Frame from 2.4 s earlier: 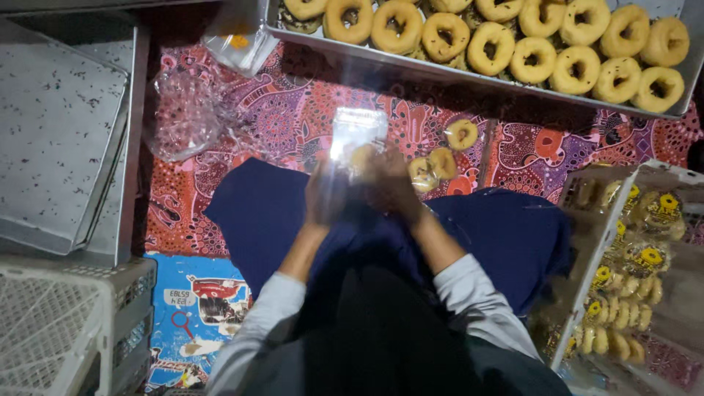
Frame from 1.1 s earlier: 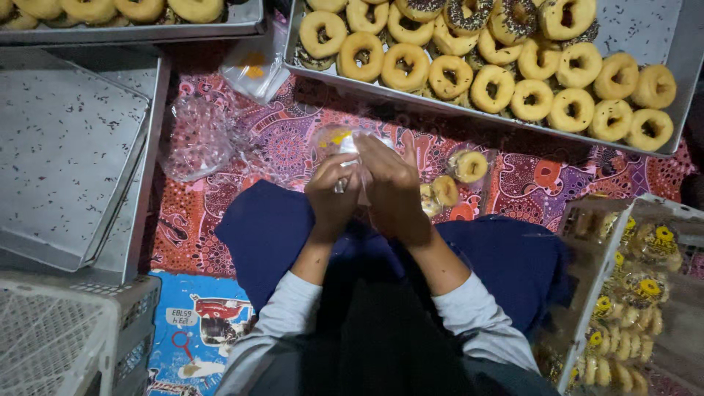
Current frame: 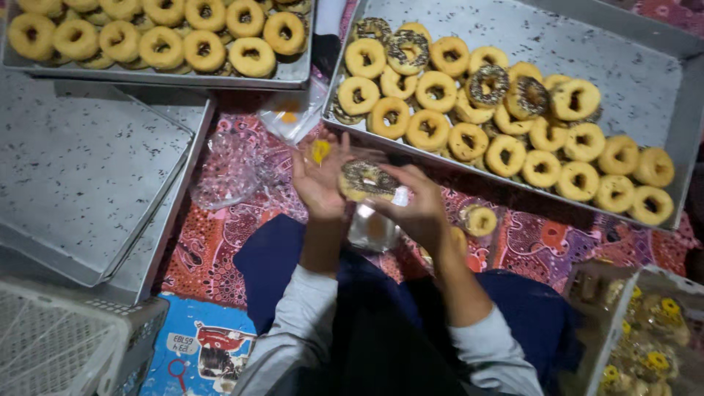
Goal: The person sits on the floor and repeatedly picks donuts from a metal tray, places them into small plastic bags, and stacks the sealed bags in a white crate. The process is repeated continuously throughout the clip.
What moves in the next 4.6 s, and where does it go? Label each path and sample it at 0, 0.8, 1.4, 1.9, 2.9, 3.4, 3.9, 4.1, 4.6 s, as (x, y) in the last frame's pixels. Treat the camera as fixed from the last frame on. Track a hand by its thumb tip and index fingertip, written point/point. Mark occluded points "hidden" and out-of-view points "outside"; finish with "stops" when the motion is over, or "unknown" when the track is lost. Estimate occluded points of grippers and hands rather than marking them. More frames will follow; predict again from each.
sprinkled donut: (367, 181) (308, 292) hidden hidden (299, 311) (328, 267) (410, 275) stops
clear bag with yellow logo: (321, 154) (308, 290) (285, 300) (284, 280) (298, 307) (328, 267) (410, 275) stops
clear bag with yellow logo: hidden hidden hidden hidden hidden (381, 233) (385, 217) (387, 223) (408, 218)
left hand: (291, 149)/(311, 133) (296, 297)/(299, 289) (279, 303)/(283, 291) (272, 298)/(274, 286) (266, 298)/(275, 292) (321, 287)/(318, 291) (378, 210)/(381, 204) (387, 224)/(385, 220) (399, 232)/(401, 226)
right hand: (371, 203)/(382, 161) (314, 299)/(315, 283) (285, 311)/(272, 289) (291, 306)/(279, 292) (301, 285)/(291, 283) (350, 270)/(356, 257) (419, 236)/(427, 224) (397, 220)/(401, 209) (399, 247)/(401, 232)

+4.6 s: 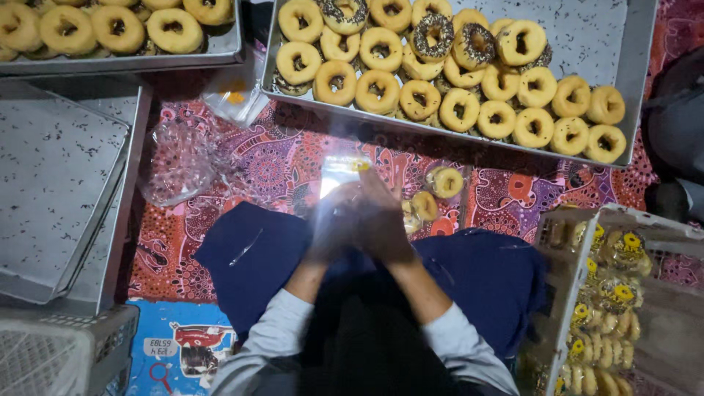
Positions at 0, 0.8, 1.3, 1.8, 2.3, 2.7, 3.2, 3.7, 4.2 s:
sprinkled donut: (344, 12) (320, 40) (284, 137) (240, 267) (233, 287) (234, 277) (233, 271) (365, 243) (382, 239)
clear bag with yellow logo: (350, 176) (240, 140) (277, 133) (235, 269) (226, 290) (229, 279) (230, 275) (365, 244) (386, 240)
left hand: (349, 195)/(349, 188) (213, 133)/(231, 125) (257, 138)/(283, 111) (228, 264)/(229, 256) (229, 275)/(230, 266) (214, 287)/(206, 273) (214, 287)/(220, 290) (343, 252)/(339, 253) (376, 246)/(383, 232)
right hand: (347, 208)/(349, 193) (324, 59)/(347, 29) (286, 158)/(297, 119) (256, 258)/(253, 247) (230, 272)/(213, 257) (258, 274)/(246, 258) (260, 254)/(263, 255) (366, 243)/(365, 237) (399, 229)/(404, 215)

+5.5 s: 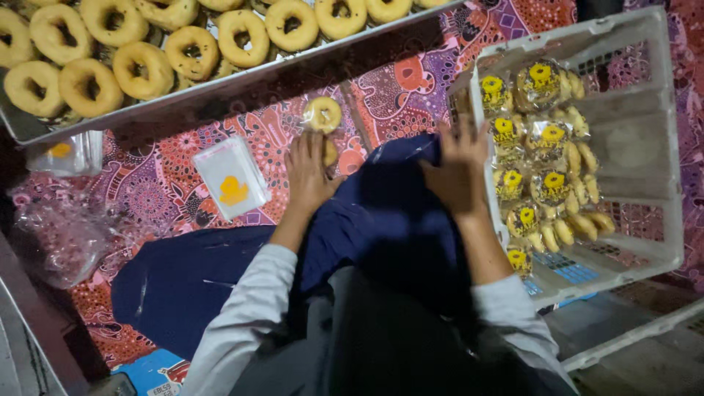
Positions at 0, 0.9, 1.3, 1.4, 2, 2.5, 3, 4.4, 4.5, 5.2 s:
bagged donut: (323, 114) (323, 114) (323, 114) (323, 114) (323, 114) (323, 114) (323, 114) (330, 117) (323, 153) (381, 172)
bagged donut: (328, 152) (333, 192) (317, 204) (320, 208) (289, 203) (314, 189) (582, 234) (579, 218) stops
bagged donut: hidden (314, 195) (310, 205) (313, 210) (287, 205) (312, 190) (582, 234) (579, 218) stops
left hand: (342, 181)/(319, 135) (282, 181)/(314, 174) (290, 206)/(308, 178) (294, 212)/(307, 180) (263, 210)/(276, 177) (286, 173)/(319, 165) (271, 162)/(258, 153) (284, 118)/(322, 125) (280, 134)/(321, 141) (392, 224)/(357, 156)
right hand: (435, 151)/(442, 134) (333, 195)/(328, 180) (306, 192)/(302, 189) (303, 173)/(302, 170) (353, 156)/(354, 142) (318, 221)/(316, 161) (545, 235)/(607, 210) (324, 125)/(333, 94) (328, 163)/(315, 131) (379, 199)/(406, 139)

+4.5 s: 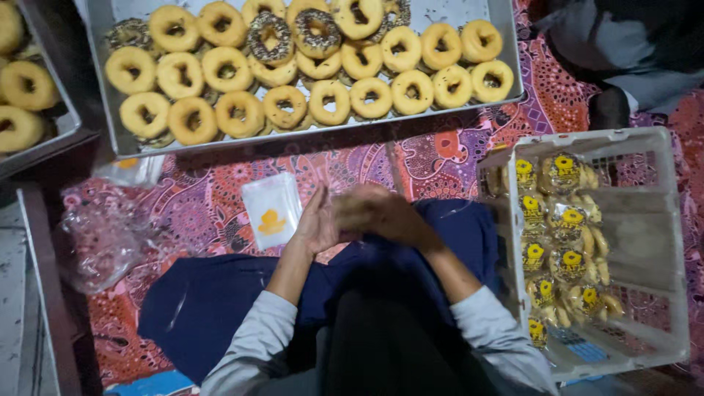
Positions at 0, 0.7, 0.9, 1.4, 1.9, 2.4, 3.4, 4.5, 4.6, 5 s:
bagged donut: (352, 209) (425, 243) (561, 285) (594, 320) hidden hidden hidden hidden hidden hidden
sprinkled donut: (357, 14) (357, 14) (357, 14) (357, 14) (357, 14) (357, 14) (357, 14) (239, 185) (221, 180) (187, 327)
clear bag with yellow logo: hidden (316, 228) (316, 228) (316, 228) (309, 232) (301, 249) (263, 244) (181, 225) (153, 233) (129, 386)
left hand: (323, 189)/(357, 199) (427, 286)/(401, 221) (445, 286)/(444, 237) (259, 199)/(248, 191) (256, 201)/(251, 199) (281, 217)/(281, 208) (292, 222)/(274, 208) (186, 180)/(208, 141) (220, 219)/(195, 181) (167, 345)/(165, 333)
right hand: (364, 221)/(357, 192) (411, 260)/(441, 209) (535, 294)/(577, 264) (570, 315)/(621, 287) (556, 275)/(608, 263) (555, 219)/(597, 207) (307, 211)/(294, 178) (237, 204)/(238, 153) (230, 211)/(234, 155) (201, 321)/(184, 314)

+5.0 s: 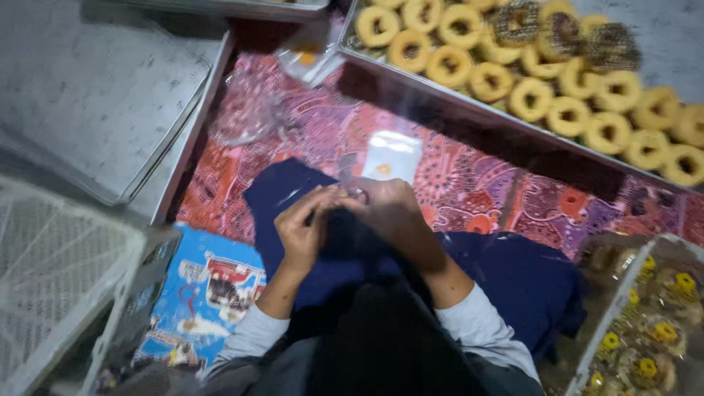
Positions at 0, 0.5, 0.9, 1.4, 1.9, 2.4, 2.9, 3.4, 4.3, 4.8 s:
sprinkled donut: (350, 196) (319, 199) (297, 201) (291, 191) (421, 188) (428, 195) (435, 201) (441, 207) stops
clear bag with yellow logo: (350, 194) (293, 210) (305, 198) (294, 192) (421, 189) (428, 195) (435, 201) (441, 207) stops
sprinkled donut: (516, 22) (516, 22) (516, 22) (516, 22) (516, 22) (516, 22) (516, 22) (516, 22) (403, 111) (302, 216)
clear bag with yellow logo: hidden (374, 167) (374, 167) (374, 167) (400, 159) (400, 156) (433, 120) (397, 90) (404, 92) (292, 207)
left hand: (328, 199)/(331, 189) (293, 213)/(297, 204) (287, 210)/(277, 201) (275, 202)/(278, 205) (392, 179)/(392, 167) (404, 166)/(396, 155) (427, 171)/(417, 156) (366, 81)/(381, 82) (403, 153)/(379, 106) (284, 207)/(288, 203)
right hand: (356, 200)/(344, 188) (300, 213)/(290, 195) (318, 218)/(311, 200) (319, 187)/(316, 186) (428, 182)/(427, 180) (413, 161)/(411, 159) (423, 163)/(433, 138) (495, 51)/(546, 29) (402, 128)/(422, 85) (313, 214)/(305, 203)

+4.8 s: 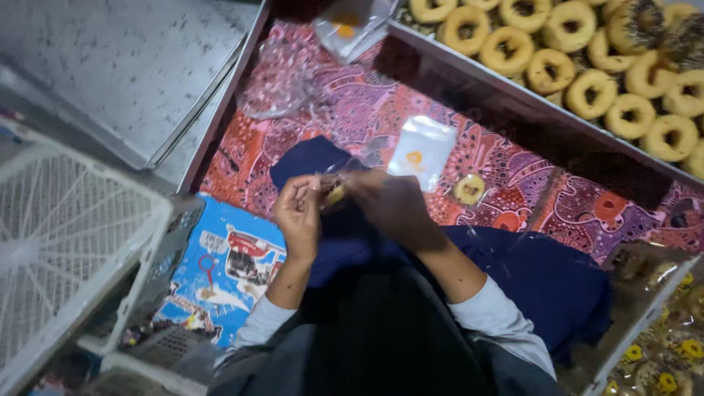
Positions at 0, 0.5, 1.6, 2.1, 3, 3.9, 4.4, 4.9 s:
sprinkled donut: (332, 194) (309, 206) (323, 231) (324, 185) (488, 179) hidden hidden hidden
clear bag with yellow logo: (333, 187) (320, 193) (324, 230) (324, 185) (481, 186) hidden hidden hidden
sprinkled donut: (636, 24) (636, 24) hidden hidden hidden hidden (638, 29) (473, 95)
clear bag with yellow logo: (422, 153) (422, 153) (422, 153) (422, 153) (435, 152) (490, 113) (461, 81) (474, 81)
left hand: (315, 183)/(319, 179) (316, 193)/(317, 188) (311, 209)/(318, 206) (300, 205)/(304, 212) (423, 146)/(426, 137) (440, 127)/(439, 107) (405, 74)/(431, 76) (422, 74)/(455, 60)
right hand: (348, 193)/(340, 182) (348, 159)/(348, 143) (349, 206)/(350, 205) (350, 191)/(352, 199) (492, 170)/(511, 162) (451, 163)/(452, 149) (605, 39)/(654, 37) (452, 124)/(489, 78)

